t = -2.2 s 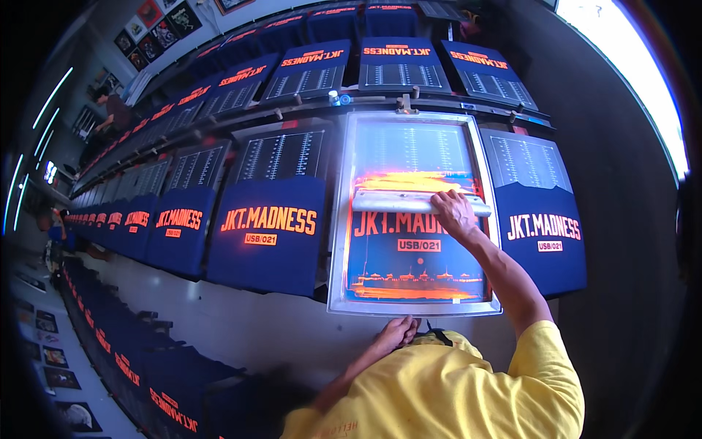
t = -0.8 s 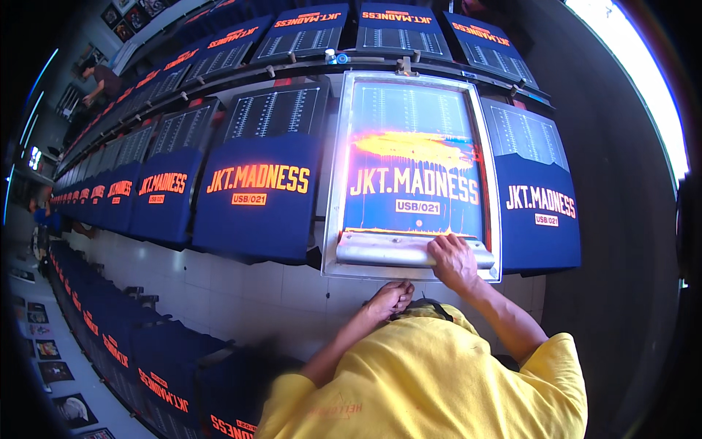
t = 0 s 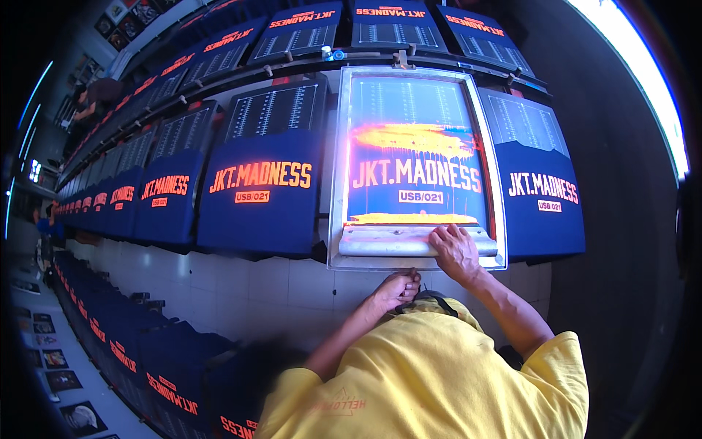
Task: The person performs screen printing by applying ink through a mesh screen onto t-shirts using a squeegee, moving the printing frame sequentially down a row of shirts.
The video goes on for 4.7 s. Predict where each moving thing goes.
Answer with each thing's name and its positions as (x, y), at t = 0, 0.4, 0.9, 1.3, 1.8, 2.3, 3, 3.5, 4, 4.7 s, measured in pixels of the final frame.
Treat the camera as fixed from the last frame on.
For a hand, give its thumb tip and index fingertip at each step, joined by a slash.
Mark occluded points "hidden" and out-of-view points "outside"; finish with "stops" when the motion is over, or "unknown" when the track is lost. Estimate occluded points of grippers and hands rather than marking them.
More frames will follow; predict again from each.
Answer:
metal-handled squeegee: (416, 241) (416, 242) (416, 239) (415, 239) (413, 245) (418, 244) (411, 248) (406, 211) (407, 145) (419, 260)
left hand: (415, 269)/(416, 280) (415, 285)/(417, 286) (378, 261)/(376, 238) (406, 273)/(415, 285) (400, 272)/(401, 286) (360, 264)/(360, 238) (346, 253)/(355, 238) (351, 200)/(355, 196) (348, 137)/(357, 133) (360, 258)/(370, 248)
right hand: (440, 248)/(434, 240) (439, 245)/(435, 238) (438, 244)/(433, 236) (440, 244)/(434, 235) (436, 248)/(432, 238) (436, 245)/(430, 234) (472, 253)/(470, 243) (463, 214)/(465, 209) (462, 152)/(459, 148) (481, 264)/(482, 257)

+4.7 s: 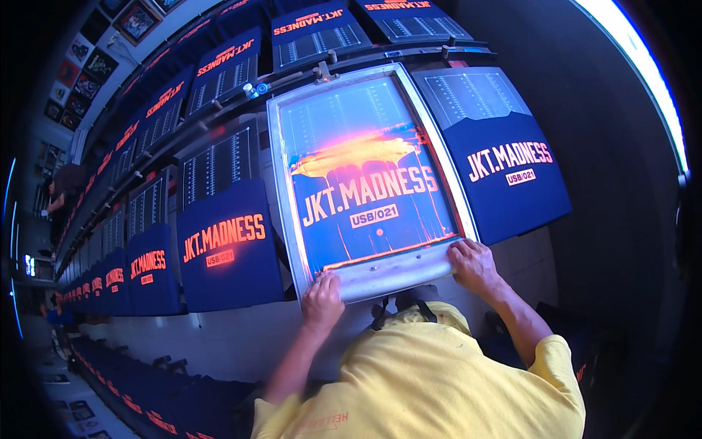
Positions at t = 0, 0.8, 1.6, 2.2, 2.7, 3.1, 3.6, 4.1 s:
metal-handled squeegee: (392, 272) (385, 230) (354, 130) (380, 227) (398, 265) (390, 269) stops
left hand: (329, 290)/(336, 278) (323, 251)/(328, 241) (291, 155)/(297, 147) (310, 247)/(314, 238) (340, 290)/(340, 272) (336, 285)/(316, 266) (296, 266)/(293, 264) (292, 263)/(294, 269)
right hand: (455, 262)/(454, 255) (445, 220)/(445, 215) (423, 123)/(420, 119) (452, 213)/(451, 208) (441, 274)/(445, 249) (462, 237)/(463, 225) (476, 219)/(478, 208) (471, 220)/(471, 209)

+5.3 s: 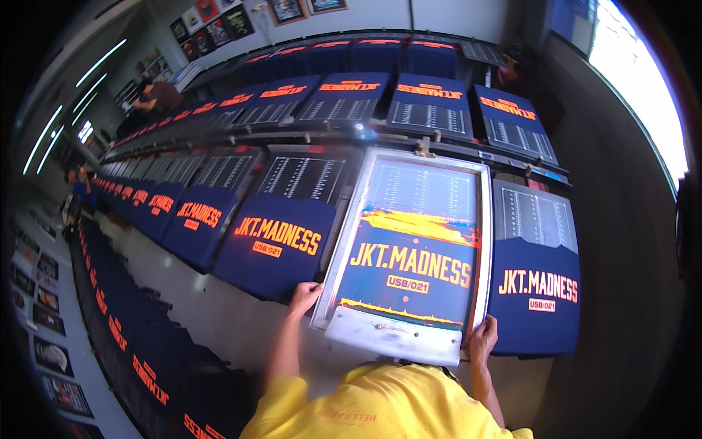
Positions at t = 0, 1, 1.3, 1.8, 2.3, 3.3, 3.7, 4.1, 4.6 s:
aluminium screen printing frame: (412, 248) (415, 250) (415, 249) (439, 247) (528, 272) (535, 277) (537, 277) stops
metal-handled squeegee: (395, 337) (394, 337) (395, 336) (424, 348) (519, 364) (520, 362) (521, 360) stops
left hand: (323, 285)/(320, 289) (319, 285)/(322, 293) (316, 283)/(322, 288) (332, 292)/(337, 296) (444, 326)/(440, 326) (458, 325)/(452, 326) (455, 323)/(452, 326) stops
right hand: (486, 322)/(486, 317) (484, 319)/(483, 317) (483, 317)/(482, 314) (509, 317)/(508, 311) (581, 329)/(578, 324) (577, 334)/(576, 329) (579, 331)/(577, 327) stops

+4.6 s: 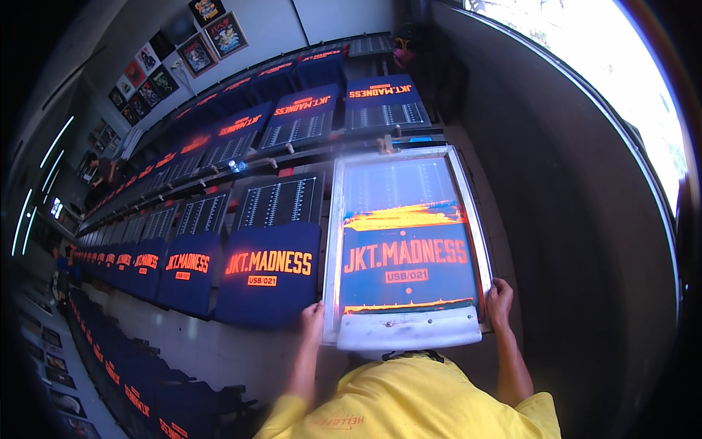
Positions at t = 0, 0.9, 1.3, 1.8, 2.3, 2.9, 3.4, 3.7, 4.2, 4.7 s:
metal-handled squeegee: (409, 329) (408, 332) (410, 330) (418, 325) (417, 328) (408, 329) (409, 319) (411, 308) (405, 235) (402, 215)
left hand: (321, 301)/(326, 308) (323, 301)/(322, 308) (324, 299)/(324, 305) (331, 296)/(331, 297) (330, 297)/(331, 302) (314, 304)/(317, 317) (398, 354)/(404, 359) (406, 344)/(415, 353) (407, 346)/(411, 357) (406, 347)/(409, 358)
right hand: (494, 285)/(491, 280) (490, 284)/(489, 280) (493, 282)/(492, 275) (497, 277)/(496, 272) (499, 278)/(498, 273) (473, 295)/(475, 282) (430, 332)/(423, 313) (430, 315)/(427, 306) (421, 240)/(417, 232) (413, 219)/(412, 211)

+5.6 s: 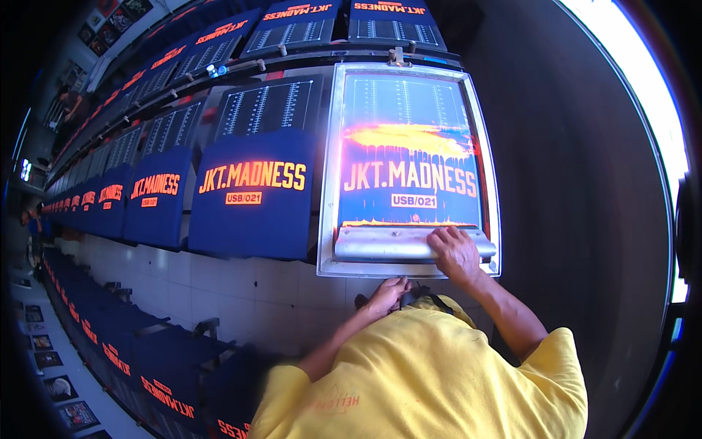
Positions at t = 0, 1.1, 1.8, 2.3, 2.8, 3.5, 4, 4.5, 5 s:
metal-handled squeegee: (414, 245) (410, 248) (409, 244) (406, 259) (401, 196) (407, 174) (414, 256) (414, 258) (413, 190)
left hand: (405, 275)/(409, 288) (397, 278)/(400, 285) (344, 248)/(350, 238) (340, 262)/(349, 248) (342, 189)/(348, 183) (342, 169)/(349, 163) (353, 250)/(361, 242) (352, 254)/(362, 244) (353, 189)/(361, 176)
right hand: (439, 249)/(434, 239) (434, 253)/(430, 245) (469, 251)/(465, 237) (468, 261)/(469, 253) (464, 200)/(464, 195) (474, 182)/(474, 181) (479, 257)/(480, 254) (479, 262)/(481, 256) (474, 192)/(476, 187)

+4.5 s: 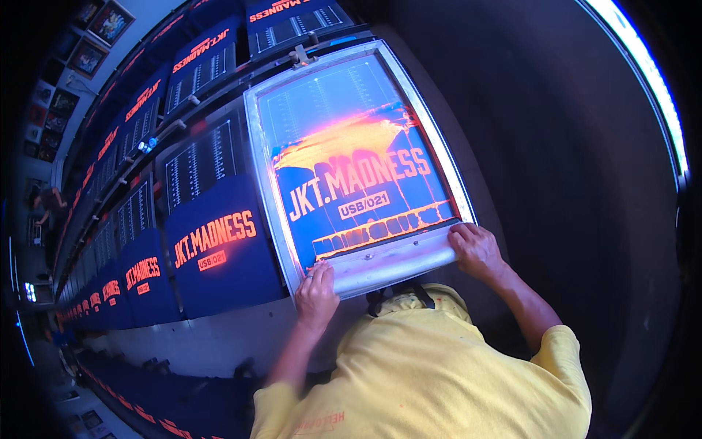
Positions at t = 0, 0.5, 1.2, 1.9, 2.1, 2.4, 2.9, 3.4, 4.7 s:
aluminium screen printing frame: (355, 169) (355, 169) (355, 169) (355, 169) (355, 169) (355, 169) (353, 163) (353, 165) (232, 273)
metal-handled squeegee: (389, 260) (366, 190) (344, 134) (382, 257) (383, 260) (385, 263) (389, 259) (388, 262) (307, 346)
left hand: (323, 280)/(329, 268) (303, 216)/(306, 201) (275, 161)/(283, 149) (320, 284)/(324, 268) (327, 293)/(329, 275) (337, 298)/(328, 276) (284, 271)/(281, 262) (281, 262)/(281, 260) (215, 387)/(224, 381)
right hand: (457, 245)/(456, 239) (429, 170)/(430, 164) (417, 112)/(413, 109) (449, 239)/(448, 234) (448, 253)/(446, 240) (445, 264)/(449, 237) (469, 201)/(465, 198) (468, 200)/(465, 198) (346, 256)/(343, 254)

